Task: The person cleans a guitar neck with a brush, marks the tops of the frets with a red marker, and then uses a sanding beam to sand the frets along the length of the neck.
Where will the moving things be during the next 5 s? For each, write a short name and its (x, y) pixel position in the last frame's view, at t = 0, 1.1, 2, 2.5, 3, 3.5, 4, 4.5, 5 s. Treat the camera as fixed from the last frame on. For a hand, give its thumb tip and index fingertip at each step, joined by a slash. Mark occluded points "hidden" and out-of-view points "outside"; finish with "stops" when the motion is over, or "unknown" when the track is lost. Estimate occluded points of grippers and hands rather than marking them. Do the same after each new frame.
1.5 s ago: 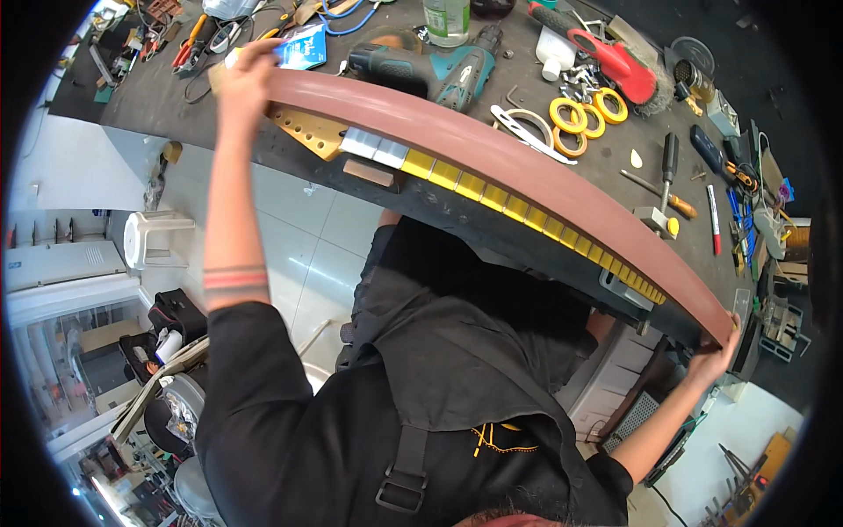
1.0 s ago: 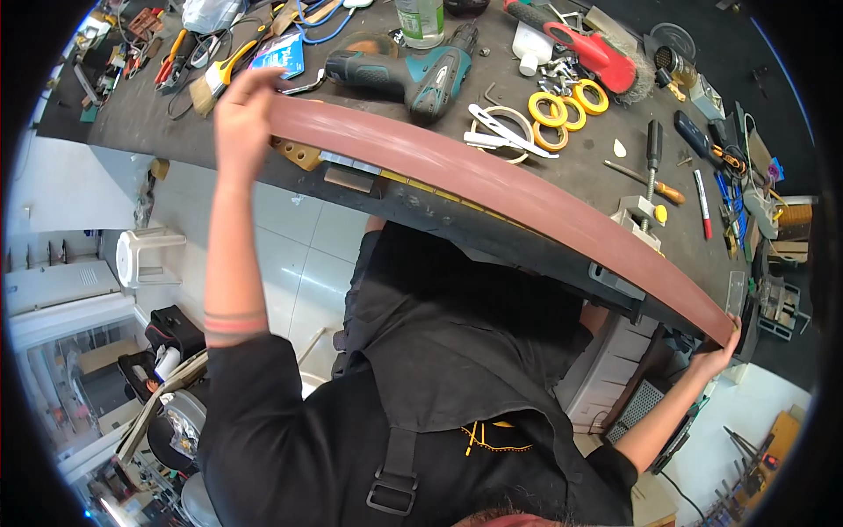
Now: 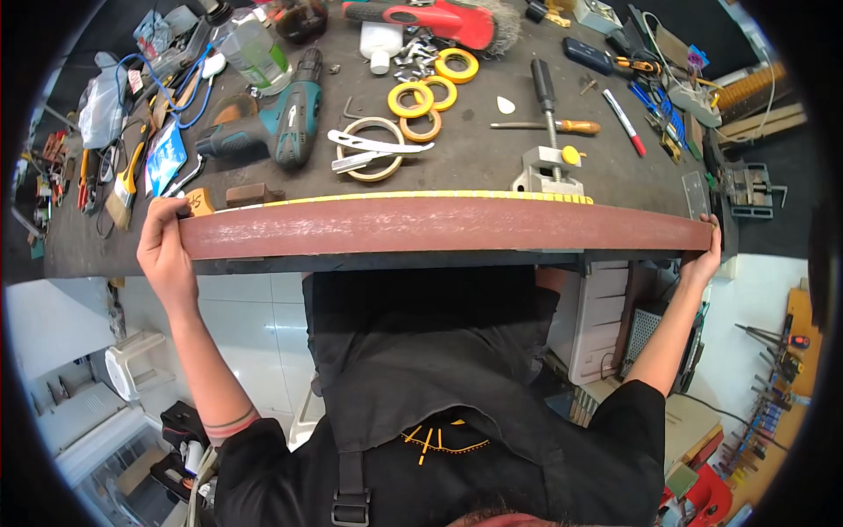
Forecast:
long reddish-brown sanding beam: (450, 224) (372, 188) (374, 192) (383, 229) (397, 217) (561, 268) (682, 326) (709, 314) (733, 301)
left hand: (159, 216)/(167, 204) (107, 219)/(110, 203) (108, 222)/(111, 205) (112, 236)/(117, 223) (110, 238)/(115, 225) (197, 251)/(212, 236) (519, 294)/(526, 293) (529, 308)/(532, 294) (522, 293)/(527, 283)
right hand: (715, 225)/(706, 210) (676, 191)/(665, 176) (679, 195)/(668, 180) (687, 218)/(678, 204) (677, 210)/(666, 197) unknown

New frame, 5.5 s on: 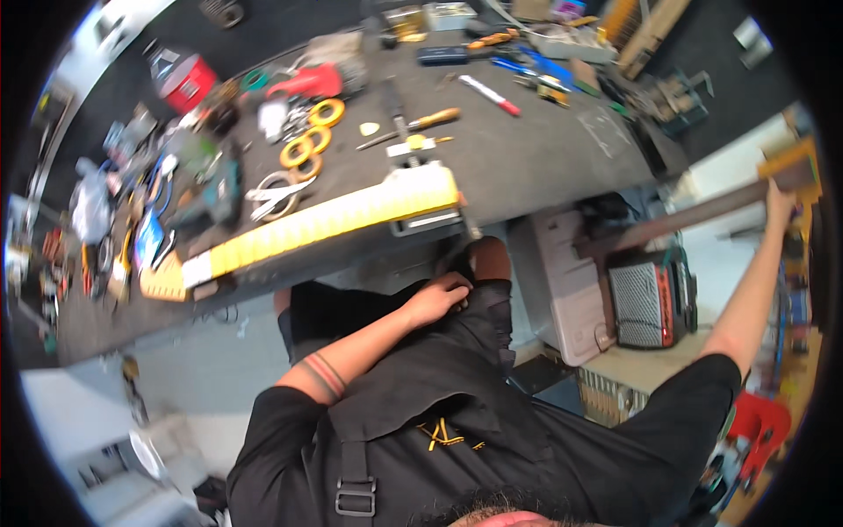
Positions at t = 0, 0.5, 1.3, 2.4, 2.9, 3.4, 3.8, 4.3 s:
long reddish-brown sanding beam: (692, 216) (659, 205) stops
red brush with grey bristles: (311, 82) (311, 82) (275, 77) (397, 188) (278, 104) (284, 119) (270, 119) (330, 99)
left hand: (467, 291)/(471, 290) (336, 328)/(341, 315) (230, 296)/(229, 251) (365, 194)/(407, 147) (288, 129)/(292, 80) (272, 161)/(292, 110) (262, 151)/(271, 103) (309, 122)/(324, 71)
right hand: (777, 171)/(790, 172) (683, 93)/(685, 84) (310, 46)/(337, 7) (517, 139)/(511, 137) (527, 143)/(520, 141) (527, 142)/(521, 142) (521, 145)/(516, 144) (533, 149)/(527, 144)

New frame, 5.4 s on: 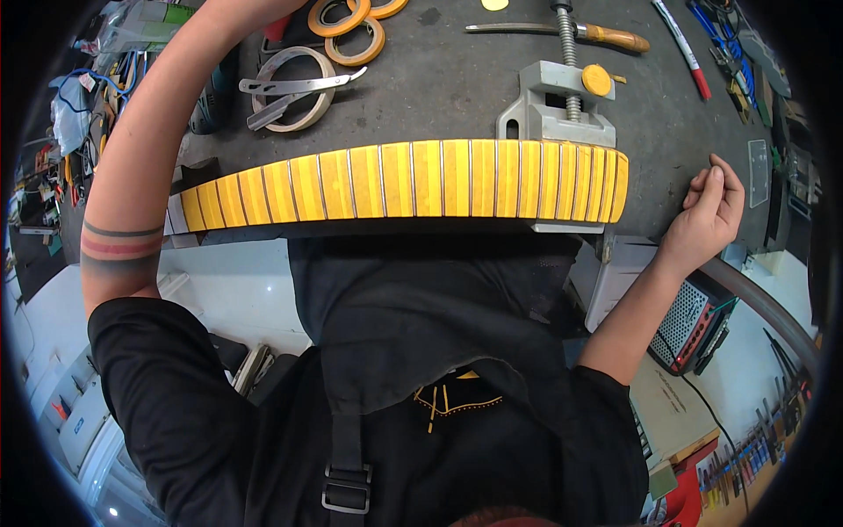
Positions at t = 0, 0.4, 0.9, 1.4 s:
red brush with grey bristles: (277, 26) (285, 36) (683, 192) (186, 205)
left hand: outside outside (585, 305)/(621, 156) (467, 285)/(488, 277)
right hand: (716, 167)/(711, 155) (719, 162)/(716, 148) (795, 279)/(673, 31) (219, 237)/(125, 134)

